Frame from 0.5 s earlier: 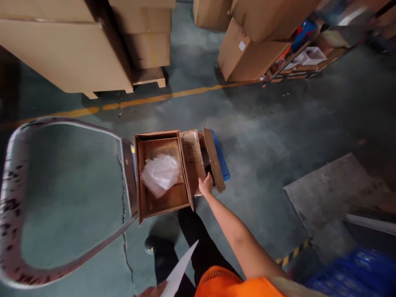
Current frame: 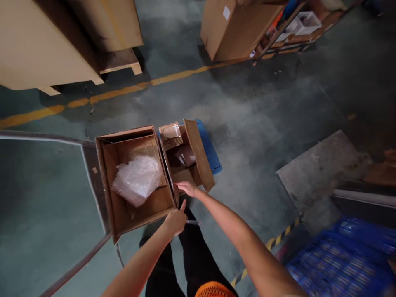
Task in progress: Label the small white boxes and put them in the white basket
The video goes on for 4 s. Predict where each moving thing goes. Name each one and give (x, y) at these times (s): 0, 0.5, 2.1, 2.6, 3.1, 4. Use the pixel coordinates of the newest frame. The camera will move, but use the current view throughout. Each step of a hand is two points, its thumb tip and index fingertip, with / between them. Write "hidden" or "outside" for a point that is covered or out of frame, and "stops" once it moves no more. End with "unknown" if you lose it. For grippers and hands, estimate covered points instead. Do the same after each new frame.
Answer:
stack of label sheets: (189, 222) (187, 218) (172, 223) (170, 227) (169, 229) (151, 269)
cardboard box with taped flaps: (186, 158) (193, 156) (190, 162) (190, 162) (189, 163) (185, 168)
left hand: (181, 225)/(184, 223) (178, 220)/(178, 215) (155, 238)/(168, 230) (156, 245)/(166, 234) (156, 244)/(165, 235) outside/(150, 279)
right hand: (178, 189)/(178, 184) (209, 177)/(211, 172) (192, 184)/(193, 181) unknown

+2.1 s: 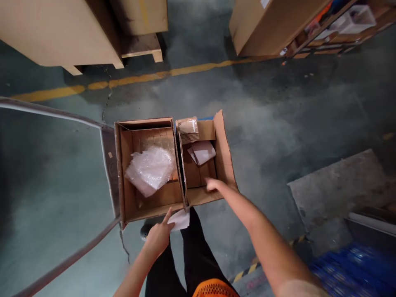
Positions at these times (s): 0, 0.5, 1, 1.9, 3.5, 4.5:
stack of label sheets: (179, 219) (176, 224) (175, 225) (154, 261) hidden hidden
open cardboard box with plastic bags: (150, 172) (150, 172) (150, 172) (148, 175) (151, 176) (136, 180)
left hand: (162, 232)/(174, 226) (162, 239)/(172, 229) (162, 238)/(171, 231) (139, 294)/(153, 270) unknown

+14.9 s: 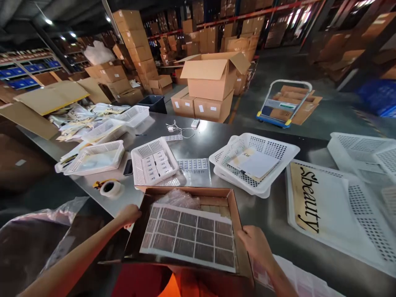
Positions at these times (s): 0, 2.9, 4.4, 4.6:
open cardboard box with plastic bags: (186, 235) (205, 187) (228, 174) (228, 174)
row of pink and white packets: (297, 280) (297, 280) (207, 253) (164, 229)
left hand: (144, 216)/(137, 220) (185, 196)/(189, 208) unknown
right hand: (240, 229)/(246, 242) (258, 205)/(251, 201) (243, 269)/(244, 270) (196, 251)/(201, 241)

